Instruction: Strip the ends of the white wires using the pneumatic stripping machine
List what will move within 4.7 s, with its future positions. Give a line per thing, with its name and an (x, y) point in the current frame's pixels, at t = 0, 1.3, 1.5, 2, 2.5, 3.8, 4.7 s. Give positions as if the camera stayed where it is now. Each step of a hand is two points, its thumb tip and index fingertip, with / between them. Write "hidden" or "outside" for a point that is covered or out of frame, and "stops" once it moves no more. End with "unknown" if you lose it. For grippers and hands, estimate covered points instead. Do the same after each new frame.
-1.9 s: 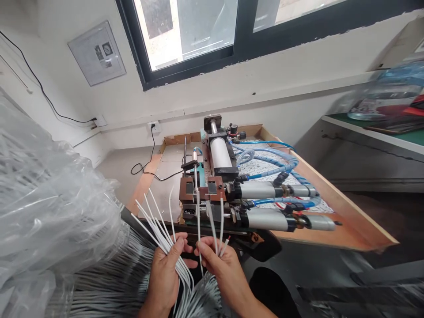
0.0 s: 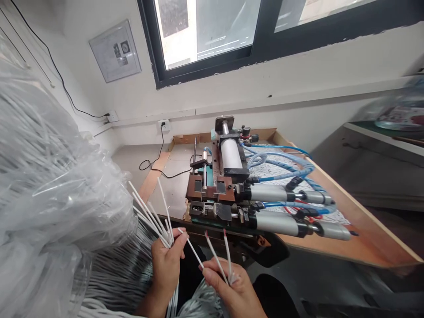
small bunch of white wires: (168, 242) (166, 233) (165, 235) (171, 240) (171, 243) (184, 241) (183, 241)
few white wires: (219, 267) (221, 233) (221, 234) (216, 268) (249, 293) hidden hidden
left hand: (186, 233)/(187, 232) (175, 225)/(185, 230) (174, 226)/(185, 231) (184, 233)/(187, 230) (177, 231)/(183, 232) (191, 238)/(192, 235) (190, 237)/(189, 237)
right hand: (203, 266)/(202, 279) (207, 219)/(209, 228) (207, 221)/(206, 228) (201, 272)/(203, 285) (239, 282)/(245, 284) (209, 236)/(205, 245) (209, 228)/(212, 246)

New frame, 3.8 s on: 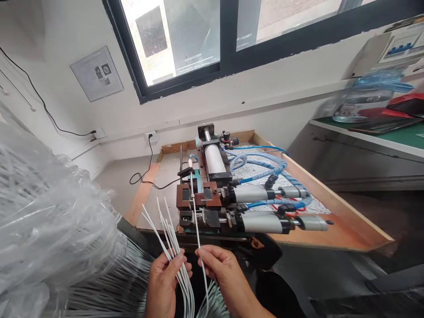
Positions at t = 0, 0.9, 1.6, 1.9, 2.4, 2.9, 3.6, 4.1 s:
small bunch of white wires: (175, 258) (174, 258) (173, 253) (173, 250) (174, 249) (171, 247) (173, 244) (172, 256)
few white wires: (199, 249) (206, 243) (208, 246) (208, 239) (206, 246) (212, 242) (215, 243) (206, 245)
left hand: (182, 253)/(183, 250) (180, 253)/(180, 252) (179, 245)/(180, 245) (179, 243)/(178, 241) (183, 243)/(182, 241) (178, 238)/(178, 236) (176, 240)/(182, 233) (189, 256)/(185, 250)
right hand: (198, 249)/(196, 260) (198, 240)/(203, 259) (195, 244)/(192, 247) (196, 229)/(195, 235) (187, 251)/(185, 255) (196, 235)/(196, 244) (198, 237)/(198, 245) (189, 241)/(186, 248)

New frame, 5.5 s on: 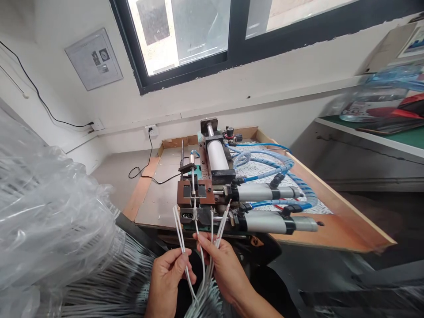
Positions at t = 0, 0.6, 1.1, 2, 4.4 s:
small bunch of white wires: (184, 253) (183, 252) (193, 254) hidden hidden
few white wires: (213, 246) (213, 242) (211, 247) (218, 267) hidden
left hand: (186, 254)/(192, 255) (186, 252)/(186, 256) (197, 258)/(191, 264) (182, 248)/(187, 242) outside
right hand: (198, 233)/(193, 238) (196, 230)/(196, 236) (193, 242)/(191, 252) (200, 260)/(198, 270) (164, 268)/(161, 249)

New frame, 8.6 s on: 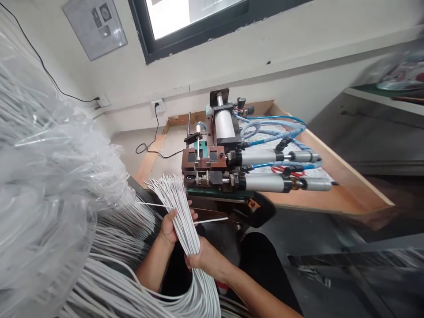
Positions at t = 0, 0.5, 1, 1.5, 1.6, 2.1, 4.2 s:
thick bundle of white wires: (187, 231) (179, 231) (179, 229) (182, 229) (180, 229) (173, 232) hidden
few white wires: hidden hidden (246, 209) (200, 189) (197, 186) (195, 201) (202, 192)
left hand: (179, 211)/(190, 206) (175, 211)/(177, 197) (178, 214)/(179, 200) (184, 216)/(183, 202) (185, 217)/(183, 205) (181, 217)/(178, 213) unknown
right hand: (190, 262)/(187, 254) (182, 252)/(178, 233) (247, 200)/(239, 205) (201, 187)/(195, 184) (192, 189)/(185, 189) (186, 202)/(184, 199) (199, 186)/(193, 198)

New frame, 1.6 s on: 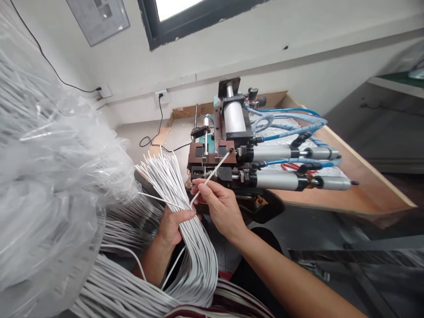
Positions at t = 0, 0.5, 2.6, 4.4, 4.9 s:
few white wires: (207, 182) (205, 197) (210, 188) (218, 191) (213, 185)
left hand: (193, 213)/(191, 200) (189, 212)/(186, 209) unknown
right hand: (202, 185)/(194, 185) (195, 198)/(193, 194) (208, 182)/(201, 194) (209, 182)/(206, 189) (207, 177)/(199, 182)

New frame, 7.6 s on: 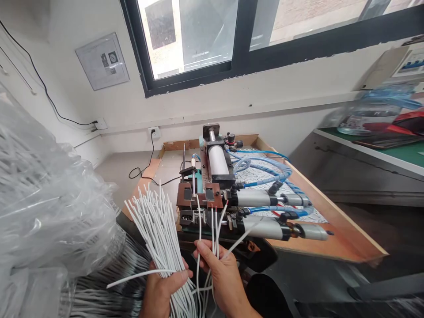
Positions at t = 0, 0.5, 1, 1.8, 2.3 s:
thick bundle of white wires: (169, 265) (165, 261) (160, 269) (171, 286) (168, 286)
few white wires: (213, 251) (211, 247) (209, 273) outside outside
left hand: (185, 271)/(181, 263) (180, 266)/(177, 260) (173, 264)/(166, 246) (184, 282)/(180, 273) (174, 270)/(174, 261)
right hand: (197, 242)/(195, 249) (195, 238)/(197, 250) (197, 272)/(194, 284) outside outside

